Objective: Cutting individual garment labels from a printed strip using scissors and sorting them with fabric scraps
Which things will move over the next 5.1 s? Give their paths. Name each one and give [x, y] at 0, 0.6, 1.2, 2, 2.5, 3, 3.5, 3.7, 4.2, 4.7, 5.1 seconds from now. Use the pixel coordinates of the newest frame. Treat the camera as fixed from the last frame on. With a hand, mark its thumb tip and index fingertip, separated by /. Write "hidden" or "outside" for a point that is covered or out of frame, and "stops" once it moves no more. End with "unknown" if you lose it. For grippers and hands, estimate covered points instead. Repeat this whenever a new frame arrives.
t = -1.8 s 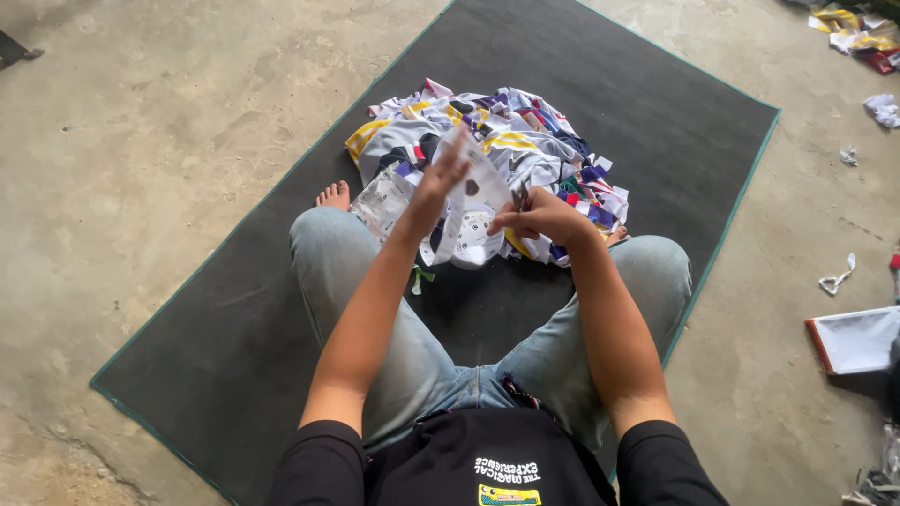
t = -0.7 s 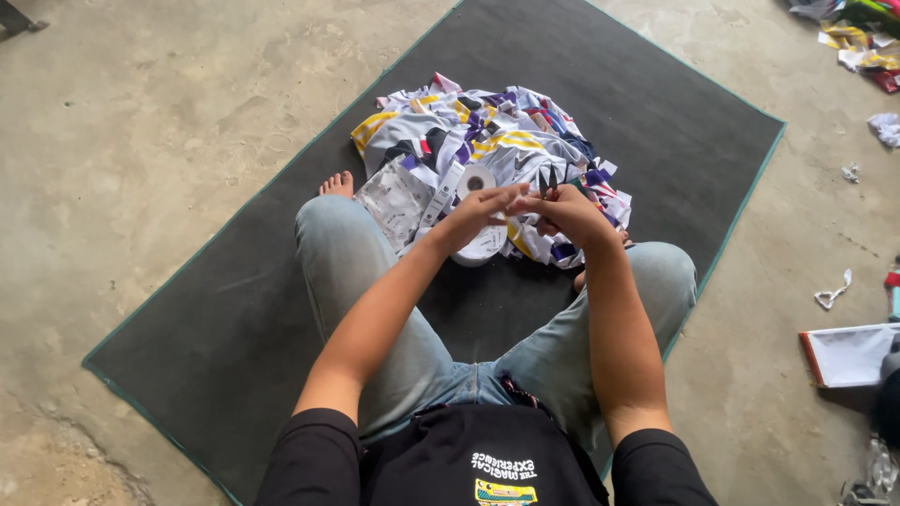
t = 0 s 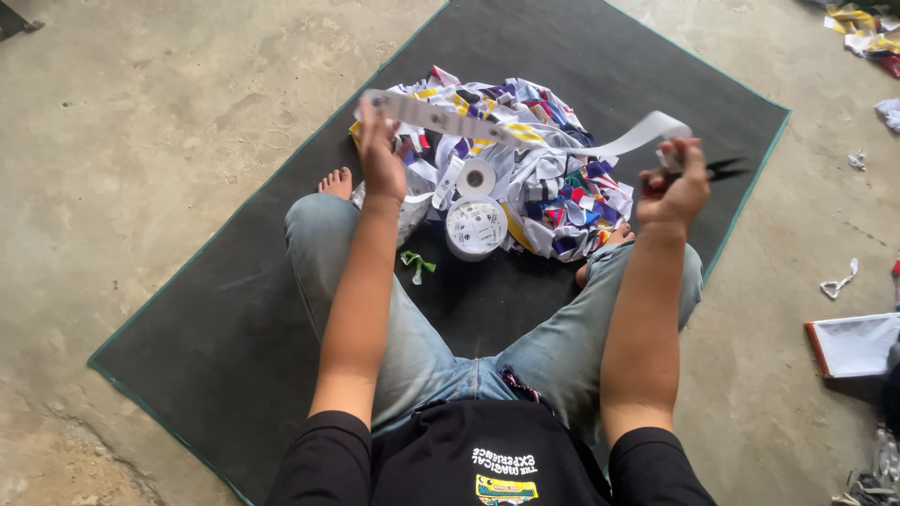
white printed label strip: [506, 135] [496, 187] [475, 165] [500, 167] [517, 188] [460, 180] [464, 170] [482, 182] [495, 189] [498, 204] [501, 198]
black thread snips: [710, 171] [534, 181] [565, 173] [553, 174] [545, 191] [534, 191] [523, 192] [519, 192] [535, 176] [543, 171] [546, 169]
left hand: [383, 109]/[365, 95] [502, 167]/[508, 158] [465, 159]/[457, 126] [474, 173]/[482, 168] [514, 197]/[518, 169] [450, 141]/[462, 129] [462, 151]/[478, 125] [480, 159]/[498, 132] [491, 167]/[495, 135] [505, 174]/[520, 146] [506, 171]/[519, 147]
right hand: [689, 143]/[677, 142] [499, 192]/[496, 195] [531, 179]/[534, 172] [548, 159]/[546, 158] [542, 158]/[539, 158] [481, 201]/[474, 207] [493, 187]/[491, 166] [483, 201]/[486, 189] [498, 177]/[500, 168] [506, 171]/[508, 165] [509, 170]/[511, 162]

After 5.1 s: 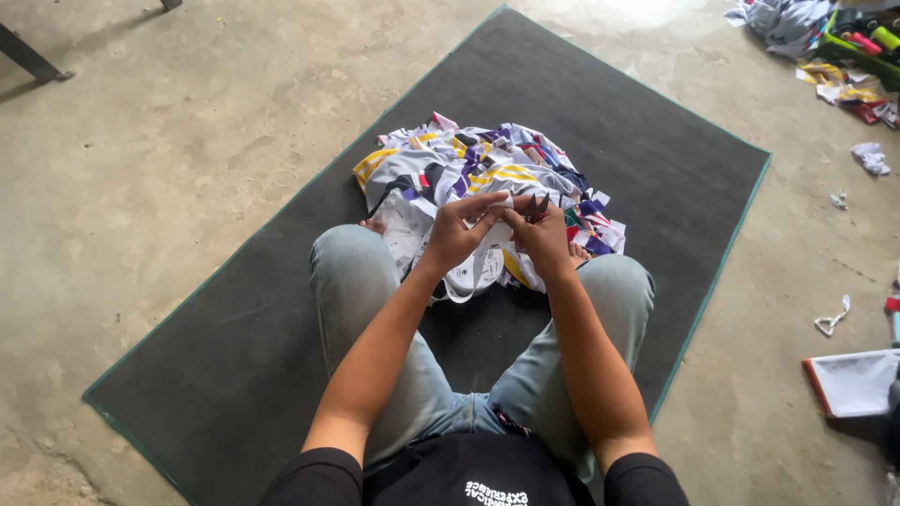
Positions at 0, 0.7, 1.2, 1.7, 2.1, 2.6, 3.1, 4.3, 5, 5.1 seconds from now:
white printed label strip: [495, 236] [505, 237] [491, 230] [491, 207] [492, 213] [489, 220] [487, 216] [495, 223] stops
black thread snips: [537, 209] [546, 214] [529, 191] [528, 160] [530, 180] [522, 193] [526, 176] [523, 201] [524, 208] [524, 210]
left hand: [499, 211]/[510, 190] [506, 211]/[512, 187] [499, 195]/[510, 176] [497, 175]/[506, 151] [501, 192]/[504, 160] [498, 204]/[498, 169] [494, 200]/[490, 166] [500, 207]/[503, 171] [505, 220]/[510, 177] [505, 222]/[514, 181]
right hand: [502, 210]/[504, 203] [512, 220]/[516, 213] [501, 203]/[507, 201] [504, 174]/[509, 174] [508, 194]/[511, 190] [506, 209]/[507, 208] [522, 197]/[520, 191] [520, 200]/[525, 205] stops

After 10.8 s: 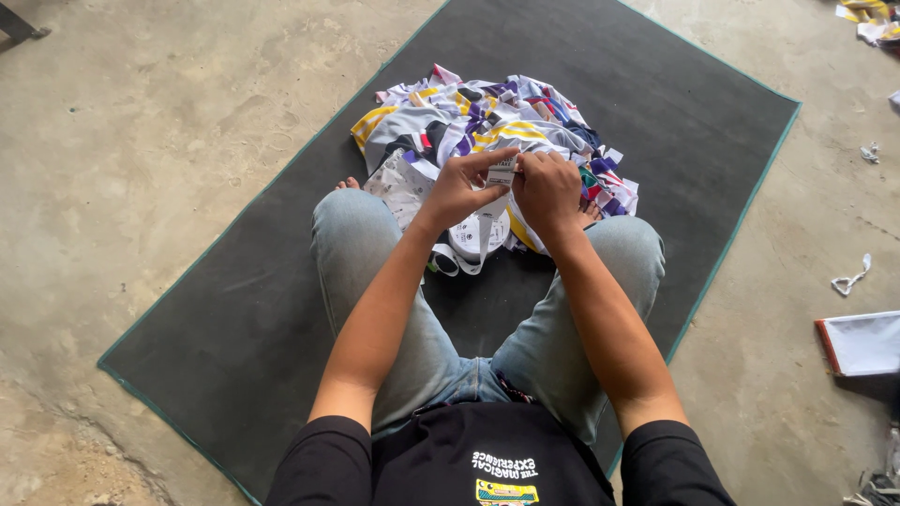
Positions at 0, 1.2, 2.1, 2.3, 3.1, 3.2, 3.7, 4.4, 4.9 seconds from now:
white printed label strip: [495, 200] [465, 200] [463, 199] [457, 199] [467, 295] [462, 274] [470, 283] [484, 245] [485, 218]
black thread snips: [517, 170] [504, 181] [516, 178] [530, 170] [515, 218] [503, 221] [483, 225] [500, 178] [556, 127]
single white garment label: hidden [488, 174] [501, 153] [517, 186] [534, 208] [525, 204] [504, 216] hidden hidden
left hand: [511, 188]/[517, 139] [482, 153]/[471, 125] [470, 146]/[465, 129] [455, 141]/[453, 128] [464, 296]/[453, 287] [478, 311]/[470, 300] [499, 328]/[494, 320] [498, 191]/[498, 206] [530, 147]/[536, 127]
right hand: [517, 162]/[523, 172] [484, 183]/[497, 196] [504, 177]/[515, 191] [522, 170]/[531, 188] [512, 226]/[522, 225] [502, 230]/[509, 226] [477, 235]/[483, 228] [492, 170]/[495, 176] [527, 142]/[518, 139]

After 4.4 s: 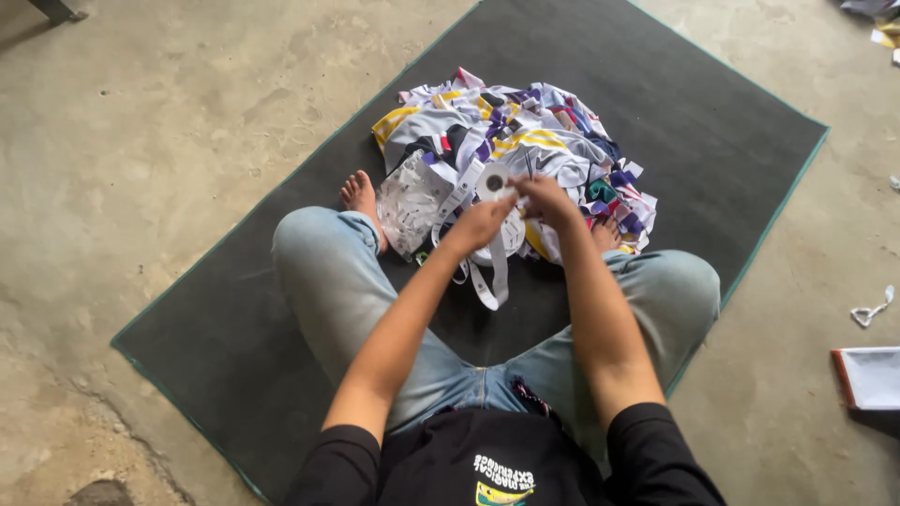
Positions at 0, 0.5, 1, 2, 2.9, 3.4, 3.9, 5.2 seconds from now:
white printed label strip: [498, 253] [501, 226] [527, 174] [505, 115] [504, 114] [501, 163] [490, 131] [516, 204]
black thread snips: [517, 186] [579, 139] [587, 128] [583, 159] [571, 165] [569, 172] [563, 169] [586, 154]
left hand: [517, 199]/[514, 214] [554, 159]/[561, 138] [556, 127]/[563, 113] [479, 81]/[466, 51] [491, 70]/[478, 45] [475, 114]/[485, 77] [488, 127]/[504, 103] [530, 189]/[542, 127]
right hand: [511, 178]/[513, 184] [549, 152]/[540, 149] [550, 144]/[550, 147] [561, 178]/[561, 182] [552, 186]/[549, 188] [551, 192]/[549, 193] [542, 182]/[543, 175] [549, 155]/[554, 153]

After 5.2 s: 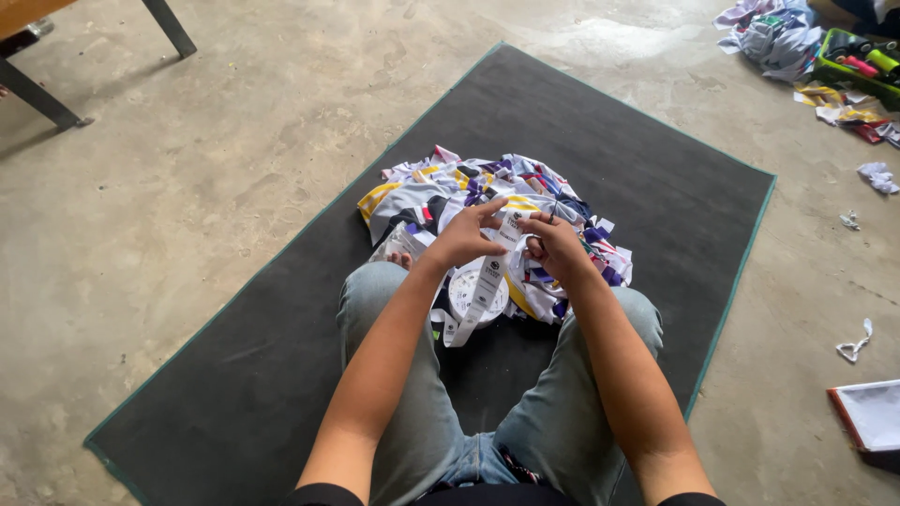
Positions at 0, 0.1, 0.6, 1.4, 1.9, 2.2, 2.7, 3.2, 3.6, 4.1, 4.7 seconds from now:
white printed label strip: [492, 267] [492, 266] [489, 269] [487, 259] [496, 262] [489, 244] [488, 264] [492, 256] [493, 254] [496, 249] [498, 240]
black thread snips: [551, 218] [547, 221] [542, 221] [531, 229] [524, 226] [524, 230] [529, 228] [533, 227] [530, 229] [532, 226] [536, 218]
left hand: [503, 253]/[508, 197] [504, 252]/[506, 194] [498, 249]/[494, 194] [496, 233]/[484, 186] [498, 222]/[482, 180] [484, 208]/[469, 169] [507, 230]/[499, 196] [504, 232]/[511, 206] [497, 224]/[505, 201] [498, 222]/[502, 198] [499, 216]/[502, 189]
right hand: [518, 221]/[523, 218] [516, 220]/[522, 220] [509, 228]/[517, 227] [504, 228]/[506, 229] [494, 244]/[497, 243] [494, 247]/[496, 245] [500, 243]/[502, 245] [503, 243]/[502, 241] [502, 246]/[501, 243] [504, 239]/[503, 235] [504, 231]/[508, 228]

